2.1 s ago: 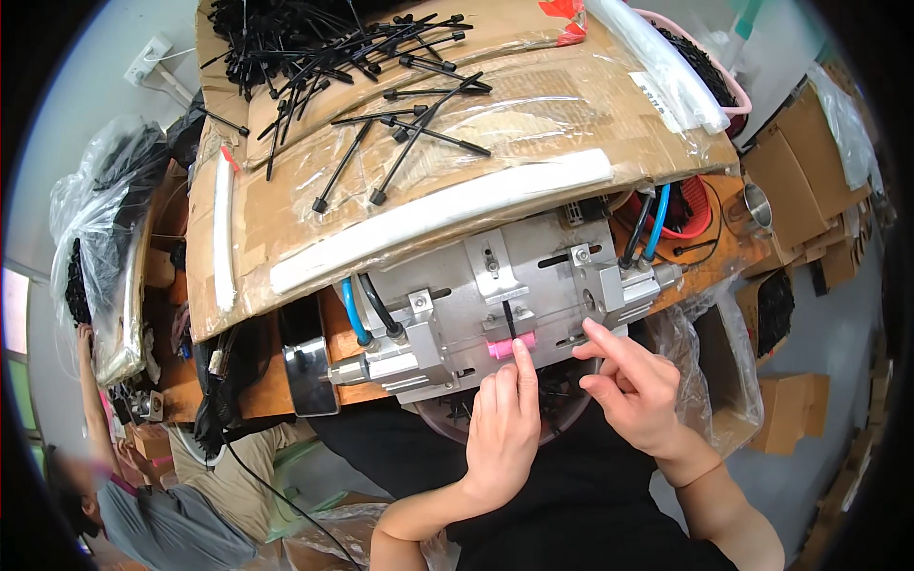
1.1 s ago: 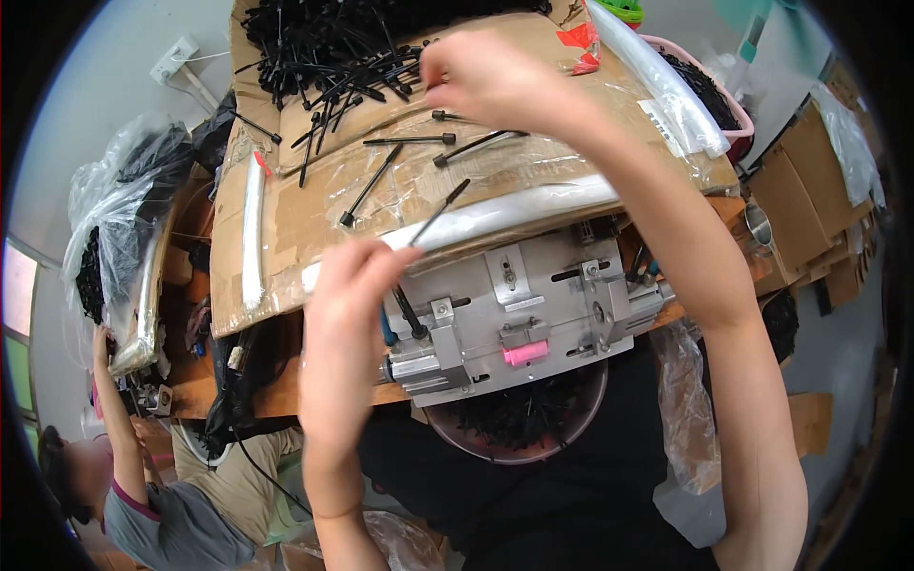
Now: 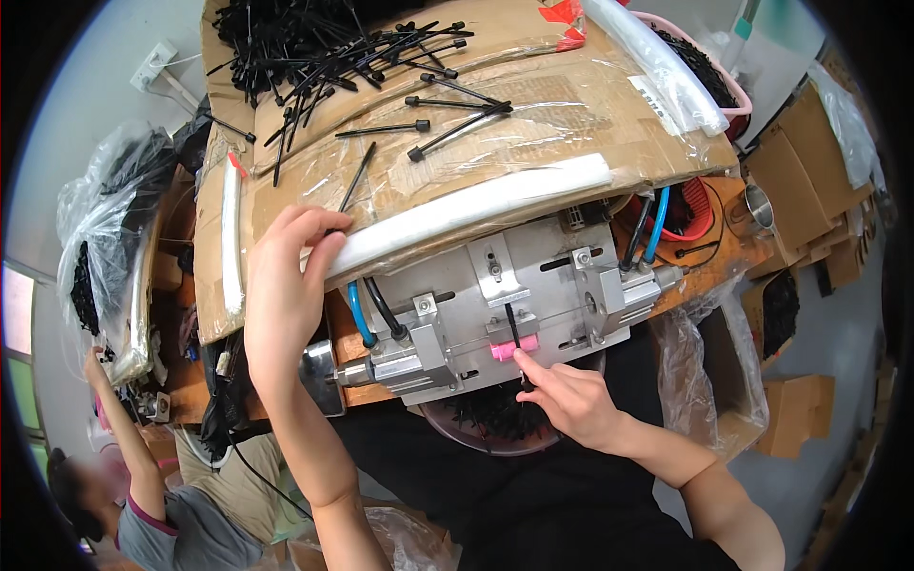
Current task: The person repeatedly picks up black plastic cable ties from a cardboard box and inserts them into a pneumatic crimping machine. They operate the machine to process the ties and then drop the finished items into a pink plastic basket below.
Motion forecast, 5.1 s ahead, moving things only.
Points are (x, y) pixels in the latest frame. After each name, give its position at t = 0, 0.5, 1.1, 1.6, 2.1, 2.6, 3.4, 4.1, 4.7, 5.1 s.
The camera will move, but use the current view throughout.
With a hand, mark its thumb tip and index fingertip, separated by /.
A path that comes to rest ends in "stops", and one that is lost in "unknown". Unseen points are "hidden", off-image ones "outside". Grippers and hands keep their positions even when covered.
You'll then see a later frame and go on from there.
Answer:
black cable tie: (356, 183) (515, 330) hidden hidden hidden hidden hidden hidden hidden hidden
black cable tie: (454, 133) (419, 141) (522, 348) (522, 354) hidden hidden hidden hidden hidden hidden
black cable tie: (383, 128) (383, 128) (328, 160) (339, 192) (351, 225) (355, 199) (515, 340) hidden hidden hidden
black cable tie: (454, 103) (454, 103) (454, 103) (454, 103) (400, 110) (588, 140) (555, 326) hidden hidden hidden
black cable tie: (464, 89) (464, 89) (464, 89) (464, 89) (464, 89) (464, 89) (464, 89) (464, 89) (460, 162) hidden
bunch of black cable ties: (354, 69) (354, 69) (354, 69) (354, 69) (354, 69) (354, 69) (354, 69) (354, 69) (377, 122) (433, 114)
left hand: (333, 239)/(340, 224) (535, 400)/(525, 351) (429, 148)/(398, 126) (386, 197)/(367, 185) (361, 233)/(353, 222) (373, 253)/(370, 237) (525, 402)/(507, 352) (346, 239)/(321, 167) (345, 163)/(355, 130) (411, 126)/(401, 108)
right hand: (525, 399)/(520, 353) (443, 131)/(444, 127) (547, 399)/(533, 360) (538, 388)/(533, 342) (419, 117)/(427, 108) (631, 194)/(610, 172) (558, 388)/(561, 341) (518, 196)/(504, 115) (450, 106)/(432, 91) (520, 113)/(509, 102)

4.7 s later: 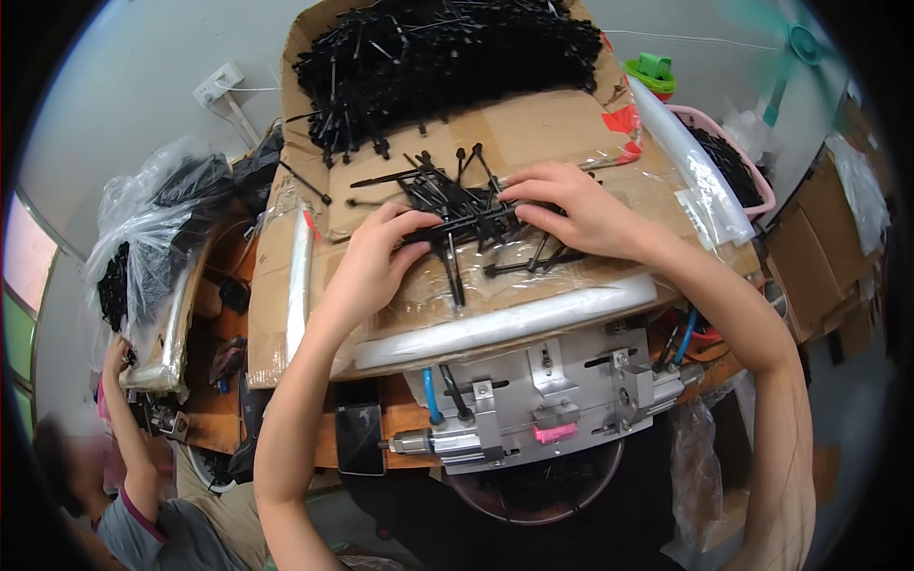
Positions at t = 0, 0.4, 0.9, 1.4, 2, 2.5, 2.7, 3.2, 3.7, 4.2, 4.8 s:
bunch of black cable ties: (457, 214) (517, 220) (474, 219) (473, 236) stops
black cable tie: hidden hidden hidden (635, 170) (658, 174) (700, 254) (708, 268) (570, 425) (559, 436) hidden hidden
black cable tie: hidden hidden hidden hidden (466, 298) (547, 419) (554, 409) (556, 434) hidden hidden hidden
black cable tie: hidden hidden hidden hidden hidden (501, 271) (501, 271) (501, 271) (485, 264) (525, 341) (554, 412)
black cable tie: hidden hidden hidden hidden hidden hidden hidden hidden hidden (576, 132) (687, 292)
left hand: (420, 246)/(433, 215) (491, 226)/(482, 206) (438, 248)/(433, 237) (391, 251)/(390, 240) (449, 338)/(458, 321) (545, 480)/(550, 432) (549, 475)/(559, 426) (514, 423)/(518, 366) (465, 258)/(465, 241) (516, 432)/(522, 372) (556, 472)/(560, 423)
right hand: (524, 209)/(507, 190) (588, 227)/(579, 216) (557, 260)/(553, 257) (625, 180)/(610, 156) (696, 178)/(657, 166) (743, 270)/(713, 246) (735, 299)/(716, 274) (575, 470)/(575, 436) (601, 401)/(593, 367) (596, 171)/(592, 164) (649, 412)/(663, 376)

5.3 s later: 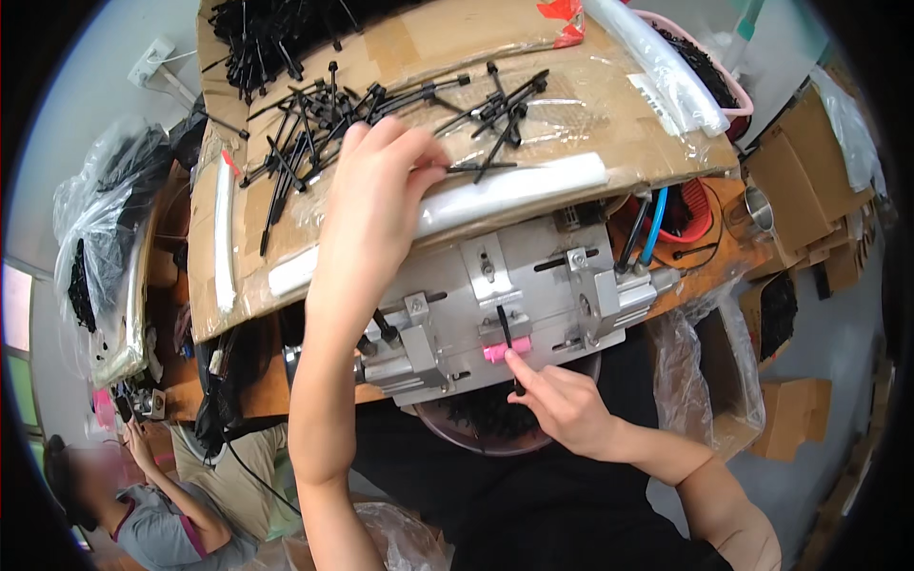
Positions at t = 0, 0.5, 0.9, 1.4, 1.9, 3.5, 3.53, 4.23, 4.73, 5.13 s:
black cable tie: (417, 188) (398, 210) (505, 330) (513, 351) hidden hidden hidden hidden hidden hidden
black cable tie: (496, 147) (532, 158) (601, 80) (547, 320) (516, 337) hidden hidden hidden hidden hidden
black cable tie: (471, 167) (471, 167) (471, 167) (471, 167) (464, 200) hidden hidden hidden hidden hidden
black cable tie: (398, 152) (398, 152) (398, 152) (398, 152) (398, 152) (450, 177) (452, 179) (510, 326) (517, 348) hidden
black cable tie: hidden hidden hidden hidden (527, 107) (543, 134) (544, 130) (683, 153) (538, 334) (513, 334)
black cable tie: hidden hidden hidden hidden hidden hidden hidden (378, 170) (378, 170) (392, 196)
left hand: (429, 173)/(431, 158) (422, 219)/(388, 212) (519, 404)/(516, 351) (484, 330)/(485, 270) (444, 300)/(470, 246) (420, 171)/(430, 154) (432, 182)/(443, 162) (528, 400)/(519, 346) (442, 260)/(410, 195) (413, 261)/(407, 237)
right hand: (518, 397)/(512, 348) (563, 128)/(549, 111) (628, 130)/(603, 105) (553, 386)/(552, 339) (531, 399)/(529, 343) (583, 117)/(571, 105) (586, 116)/(576, 104) (704, 224)/(698, 192) (539, 395)/(538, 348) (519, 396)/(512, 351)

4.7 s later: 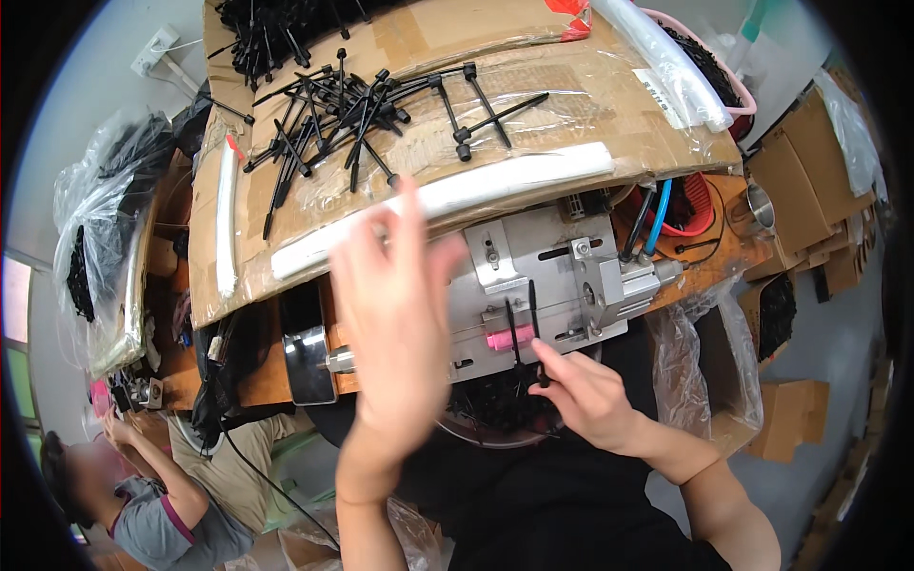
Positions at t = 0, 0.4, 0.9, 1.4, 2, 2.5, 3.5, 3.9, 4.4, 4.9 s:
black cable tie: (536, 325) (510, 326) hidden hidden hidden hidden hidden hidden hidden hidden
black cable tie: (374, 157) (387, 183) (514, 314) (504, 315) hidden hidden hidden hidden hidden hidden
black cable tie: (503, 114) (503, 114) (447, 119) (632, 185) (508, 331) hidden hidden hidden hidden hidden
black cable tie: (451, 120) (451, 120) (451, 120) (451, 120) (429, 139) (508, 314) hidden hidden hidden hidden
black cable tie: (488, 107) (488, 107) (488, 107) (488, 107) (488, 107) (488, 107) (580, 85) (608, 114) (609, 197) (507, 324)
black cable tie: hidden hidden hidden hidden hidden hidden hidden (455, 331) (498, 315) hidden
left hand: (438, 250)/(405, 183) (408, 251)/(403, 225) (526, 388)/(519, 335) (510, 391)/(510, 334) (433, 192)/(431, 167) (510, 394)/(514, 336) (392, 241)/(404, 217) (481, 395)/(486, 375) (514, 387)/(507, 337) (484, 412)/(458, 358)
right hand: (537, 387)/(536, 339) (516, 389)/(509, 343) (455, 118)/(446, 102) (612, 311)/(623, 280) (517, 393)/(512, 343) (609, 263)/(615, 231) (580, 103)/(578, 89) (638, 171)/(616, 149) (606, 315)/(610, 291) (514, 389)/(511, 338)

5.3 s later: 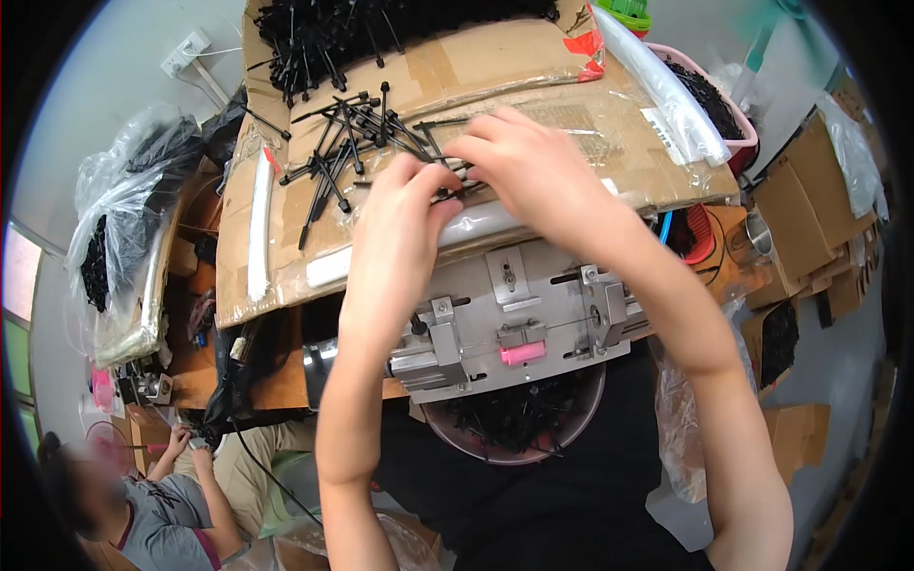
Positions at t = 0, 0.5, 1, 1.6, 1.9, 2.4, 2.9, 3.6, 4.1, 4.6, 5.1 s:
black cable tie: (454, 191) (489, 192) (497, 336) (526, 348) hidden hidden hidden hidden hidden hidden hidden
black cable tie: hidden (519, 121) (602, 116) (554, 345) (523, 342) hidden hidden hidden hidden hidden hidden
black cable tie: hidden (395, 159) (395, 159) (395, 159) (420, 228) (521, 334) hidden hidden hidden hidden hidden
black cable tie: hidden (513, 166) (513, 166) (513, 166) (513, 166) (515, 165) (552, 341) (521, 344) hidden hidden hidden
black cable tie: hidden hidden hidden hidden hidden hidden hidden (435, 208) (523, 333) (530, 359) hidden
black cable tie: hidden hidden hidden hidden hidden hidden (529, 107) (529, 107) (588, 86) (552, 345) (516, 355)
black cable tie: hidden (485, 127) (485, 127) (485, 127) (485, 127) (485, 127) (485, 127) (485, 127) (485, 127) (485, 127) (430, 188)
left hand: (434, 203)/(440, 179) (504, 209)/(481, 187) (519, 408)/(510, 358) (476, 289)/(447, 233) (435, 238)/(418, 225) (536, 406)/(529, 355) (410, 175)/(424, 135) (377, 230)/(382, 213) (538, 406)/(531, 353) (520, 261)/(500, 196) (458, 235)/(453, 207)
right hand: (482, 175)/(458, 157) (550, 137)/(550, 124) (622, 183)/(604, 150) (550, 399)/(555, 350) (525, 401)/(525, 353) (534, 173)/(506, 146) (552, 403)/(555, 362) (585, 185)/(578, 166) (600, 124)/(590, 105) (551, 401)/(554, 352) (537, 325)/(518, 282)

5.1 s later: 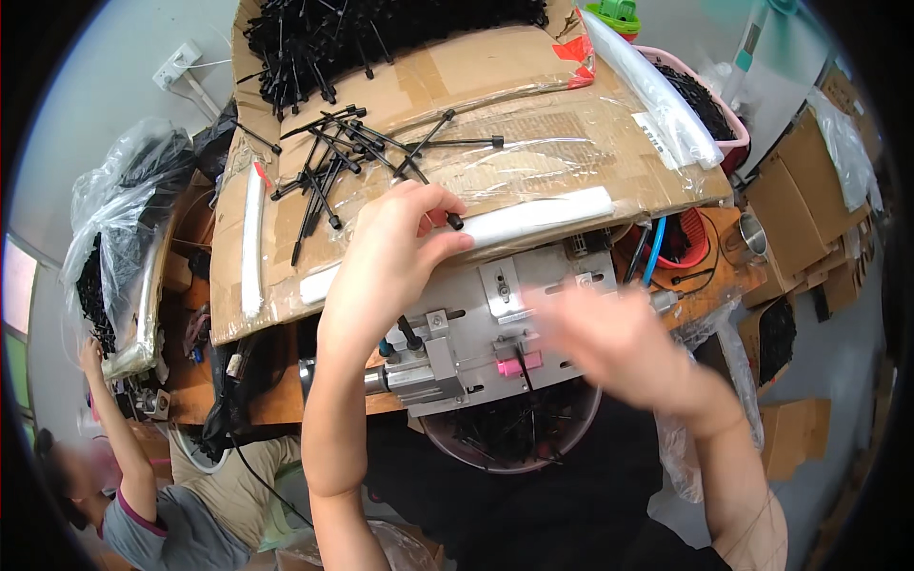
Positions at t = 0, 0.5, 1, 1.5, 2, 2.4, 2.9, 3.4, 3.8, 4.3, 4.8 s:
bunch of black cable ties: (331, 154) (331, 154) (331, 154) (331, 154) (331, 154) (331, 154) (331, 154) (393, 168) (487, 144) (505, 132) (505, 132)
black cable tie: (433, 193) (494, 317) (525, 340) hidden hidden hidden hidden hidden hidden hidden hidden
black cable tie: (426, 140) (480, 79) (666, 213) (526, 354) hidden hidden hidden hidden hidden hidden hidden
black cable tie: (457, 141) (457, 141) (457, 141) (505, 199) (530, 345) (525, 351) hidden hidden hidden hidden hidden
left hand: (462, 242)/(456, 212) (505, 406)/(505, 350) (524, 416)/(530, 359) (519, 217)/(503, 194) (529, 424)/(535, 369) (511, 415)/(506, 365) (363, 351)/(311, 329) (311, 377)/(303, 358) (337, 208)/(337, 170) (294, 383)/(289, 366) (312, 342)/(304, 342)
right hand: (544, 335)/(525, 291) (517, 86)/(512, 76) (645, 285)/(647, 247) (536, 413)/(528, 368) (585, 394)/(594, 341) (560, 359)/(553, 290) (299, 130)/(310, 99) (382, 180)/(364, 169) (479, 156)/(456, 147) (602, 162)/(569, 136) (604, 170)/(583, 145)

